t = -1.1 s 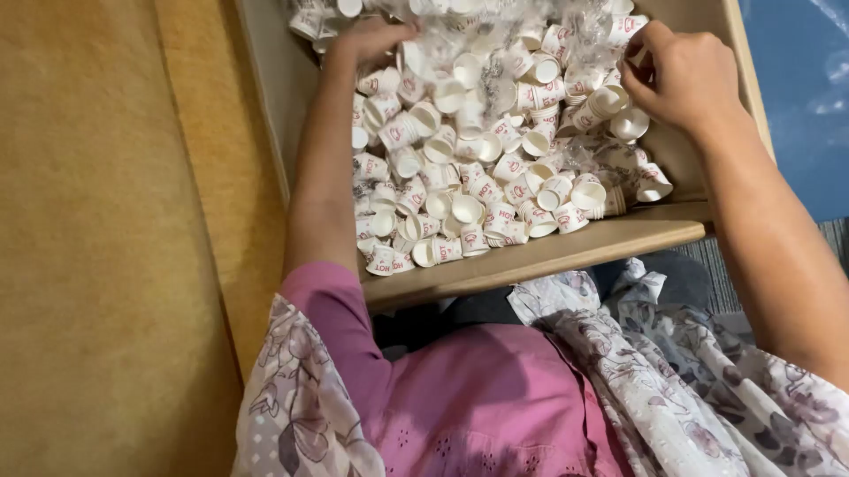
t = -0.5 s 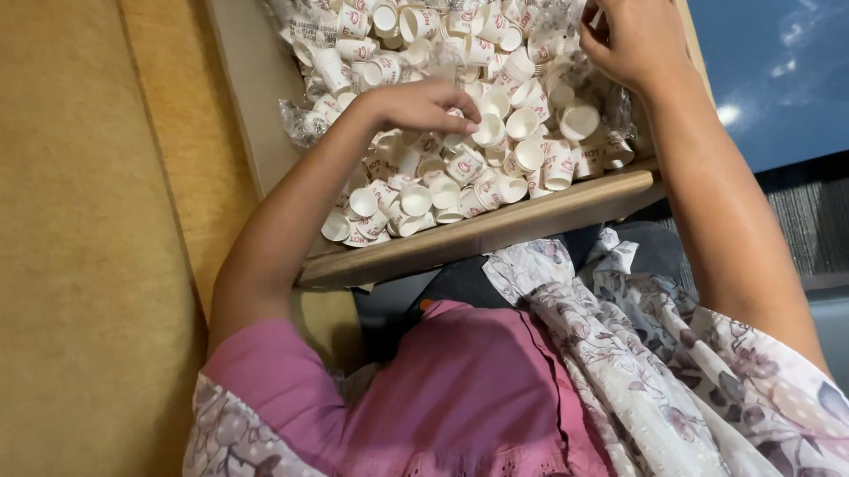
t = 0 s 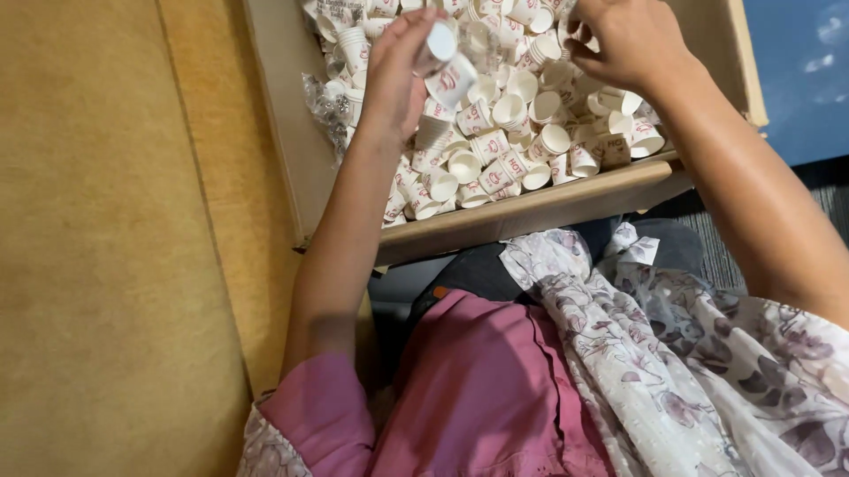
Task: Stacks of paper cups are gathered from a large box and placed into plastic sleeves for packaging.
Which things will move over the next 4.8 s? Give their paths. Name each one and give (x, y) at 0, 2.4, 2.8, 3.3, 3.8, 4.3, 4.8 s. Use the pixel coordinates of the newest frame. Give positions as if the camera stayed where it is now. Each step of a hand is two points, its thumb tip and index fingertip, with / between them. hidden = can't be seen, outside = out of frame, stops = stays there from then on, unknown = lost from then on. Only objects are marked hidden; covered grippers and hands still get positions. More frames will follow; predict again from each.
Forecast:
tall stack of white paper cups: (435, 46) (441, 49) outside (471, 22) (474, 47) (456, 20) (465, 38)
white paper cup: hidden hidden hidden outside (491, 2) hidden hidden
left hand: (434, 15)/(446, 18) (436, 14)/outside outside (453, 9)/(473, 14) (474, 2)/(485, 27) outside/(464, 10) outside/(476, 32)
right hand: (574, 50)/(582, 31) (459, 38)/(456, 30) (497, 121)/(491, 94) outside (489, 17)/outside (491, 132)/(491, 123) outside

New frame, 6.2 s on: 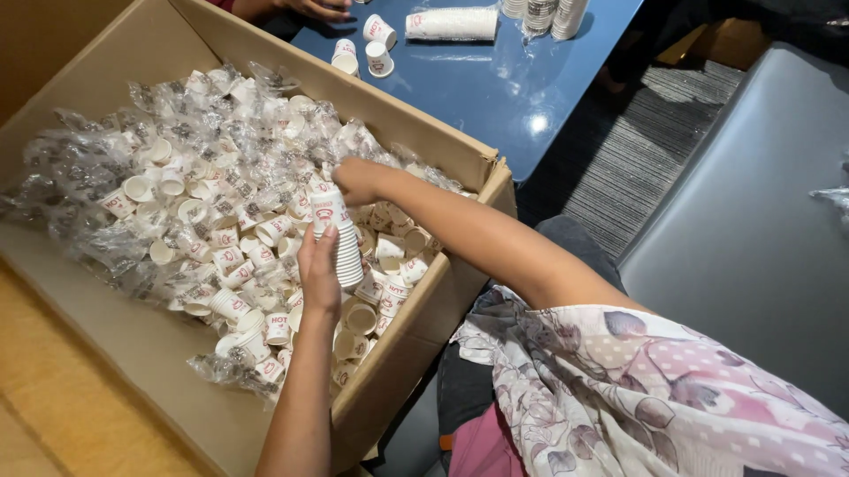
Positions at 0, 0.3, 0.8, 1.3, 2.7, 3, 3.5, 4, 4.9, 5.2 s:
tall stack of white paper cups: (338, 238) (328, 239) (328, 246) (319, 233) (324, 234) (320, 234) (286, 235) (267, 241) (292, 236) (287, 238)
white paper cup: hidden (300, 174) (301, 206) hidden hidden hidden hidden hidden hidden hidden
short stack of white paper cups: hidden hidden hidden hidden hidden (336, 156) (323, 204) (322, 190) (320, 203) (315, 210)
left hand: (332, 229)/(342, 220) (316, 227)/(329, 223) (302, 229)/(307, 205) (318, 224)/(313, 208) (317, 227)/(323, 211) (314, 226)/(321, 210) (259, 234)/(295, 214) (232, 245)/(277, 211) (259, 233)/(307, 218) (250, 242)/(292, 208)
right hand: (348, 207)/(345, 194) (304, 176)/(286, 156) (300, 224)/(285, 214) (338, 160)/(321, 131) (397, 228)/(376, 207) (338, 169)/(335, 171) (332, 212)/(313, 195) (328, 193)/(308, 189) (332, 239)/(301, 188) (327, 237)/(295, 196)

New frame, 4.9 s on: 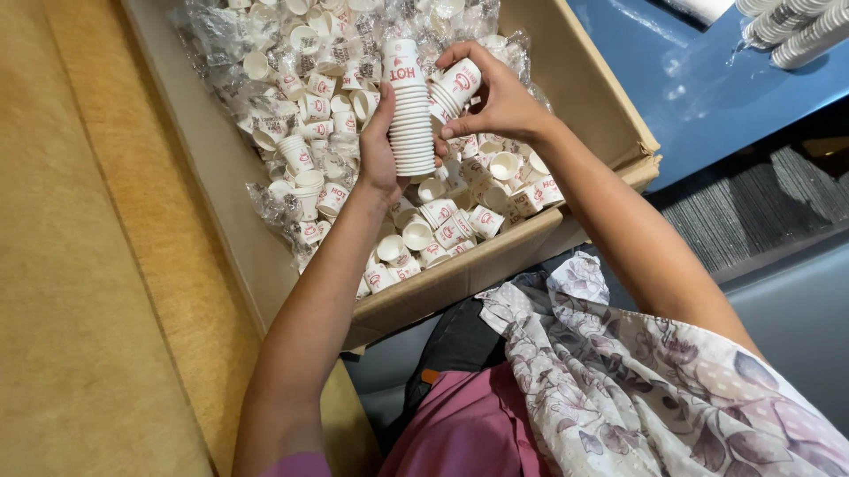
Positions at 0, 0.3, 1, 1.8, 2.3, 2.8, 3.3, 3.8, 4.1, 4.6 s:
tall stack of white paper cups: (409, 109) (412, 107) (434, 137) (403, 131) (410, 123) (424, 113) (406, 87) (697, 32) (750, 67) (766, 71)
clear plastic sleeve: hidden hidden hidden hidden hidden hidden hidden hidden (525, 51) (555, 38)
short stack of white paper cups: (454, 90) (454, 92) (486, 58) hidden hidden hidden hidden hidden hidden hidden
short stack of white paper cups: hidden hidden hidden hidden (489, 29) (462, 51) hidden hidden hidden hidden
left hand: (382, 87)/(430, 99) (375, 90)/(430, 79) (446, 114)/(453, 125) (426, 108)/(406, 63) (436, 116)/(415, 66) (449, 123)/(422, 84) (431, 126)/(390, 74) (471, 114)/(458, 86) (530, 61)/(519, 30) (533, 14)/(538, 19)
right hand: (445, 134)/(442, 63) (452, 128)/(441, 66) (481, 72)/(477, 28) (457, 152)/(450, 149) (495, 33)/(487, 16) (485, 51)/(441, 55) (442, 183)/(410, 112) (615, 119)/(637, 52) (665, 124)/(702, 88) (656, 125)/(712, 94)

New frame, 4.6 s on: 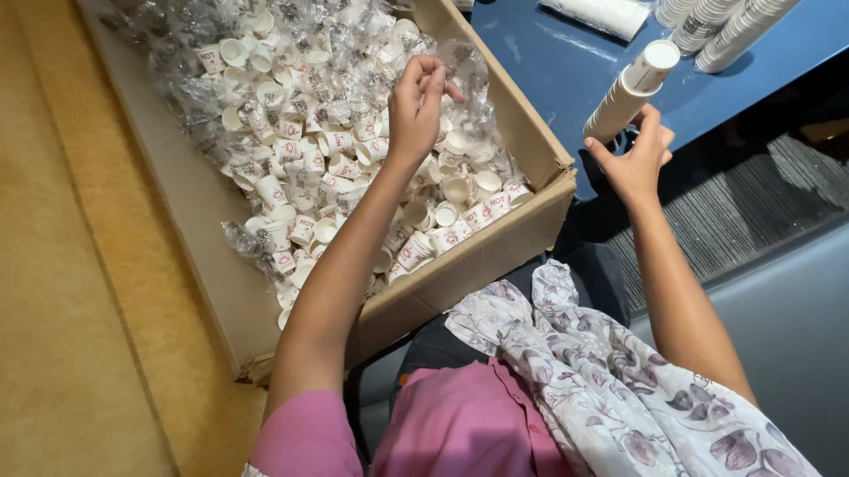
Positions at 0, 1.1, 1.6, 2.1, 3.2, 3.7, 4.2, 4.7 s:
tall stack of white paper cups: (629, 95) (696, 94) (696, 94) (644, 62) (671, 246) (664, 325) (641, 285) (620, 311)
clear plastic sleeve: (466, 90) (594, 205) (634, 139) (634, 61) (651, 253) (646, 305) (633, 278) (611, 307)
left hand: (441, 75)/(448, 78) (588, 145)/(591, 148) (623, 72)/(612, 77) (608, 47)/(592, 62) (655, 167)/(630, 162) (646, 182)/(635, 172) (649, 203)/(658, 204) (651, 242)/(634, 257)
right hand: (588, 144)/(630, 110) (640, 162)/(626, 164) (687, 70)/(664, 80) (655, 64)/(641, 81) (695, 164)/(661, 177) (677, 202)/(660, 215) (726, 197)/(693, 210) (670, 172)/(664, 186)

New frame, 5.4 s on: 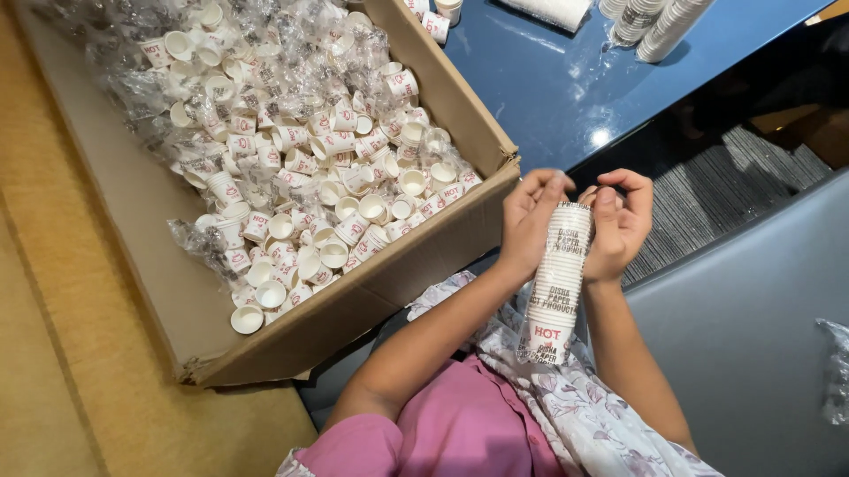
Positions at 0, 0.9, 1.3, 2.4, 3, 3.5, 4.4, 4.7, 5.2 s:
tall stack of white paper cups: (558, 282) (649, 180) (650, 38) (536, 90) (536, 90) hidden hidden hidden hidden
clear plastic sleeve: (558, 282) (649, 180) (650, 38) (536, 90) (536, 90) hidden hidden hidden hidden
stack of white paper cups: hidden hidden hidden hidden hidden (284, 162) (314, 203) (307, 191) (288, 186)
left hand: (558, 181)/(566, 183) (542, 164)/(548, 145) (401, 164)/(402, 142) (315, 192)/(303, 187) (313, 194)/(303, 191) (297, 174)/(308, 167) (277, 175)/(305, 178) (281, 170)/(316, 177) (262, 166)/(293, 174)
right hand: (609, 185)/(610, 179) (593, 142)/(646, 119) (609, 75)/(663, 63) (409, 161)/(408, 154) (415, 185)/(404, 162) (288, 179)/(277, 161) (261, 181)/(261, 164) (300, 144)/(295, 137) (370, 196)/(353, 172)

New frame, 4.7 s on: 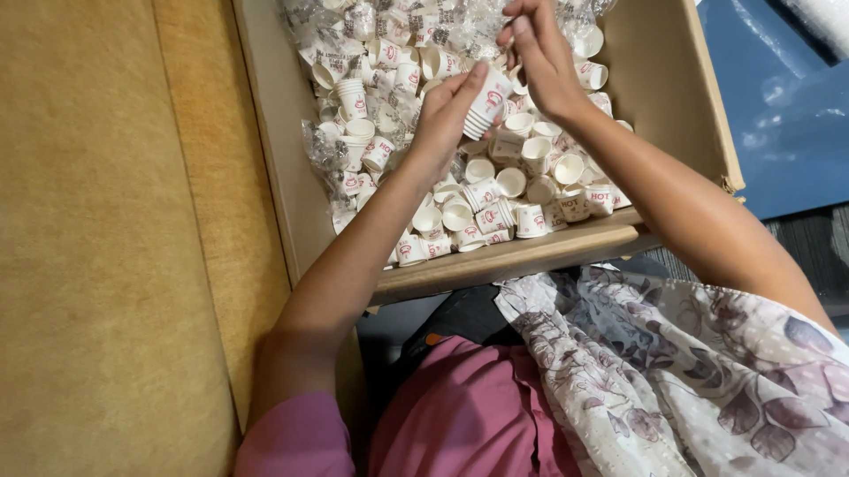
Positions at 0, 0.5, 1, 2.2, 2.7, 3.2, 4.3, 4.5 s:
stack of white paper cups: (487, 102) (468, 87) (490, 100) (447, 64) (445, 64) (489, 86) (488, 80) (461, 67)
white paper cup: hidden (525, 101) (507, 66) hidden hidden hidden hidden hidden
short stack of white paper cups: hidden hidden hidden hidden (494, 107) (539, 23) hidden hidden
left hand: (479, 66)/(498, 89) (459, 51)/(477, 74) (487, 64)/(483, 75) (433, 40)/(448, 47) (435, 41)/(449, 48) (486, 63)/(496, 61) (489, 58)/(499, 71) (453, 44)/(472, 52)
right hand: (514, 43)/(498, 29) (525, 131)/(514, 95) (510, 81)/(487, 43) (501, 141)/(501, 138) (511, 107)/(503, 93) outside/(526, 35) (535, 23)/(496, 37) (496, 198)/(478, 169)

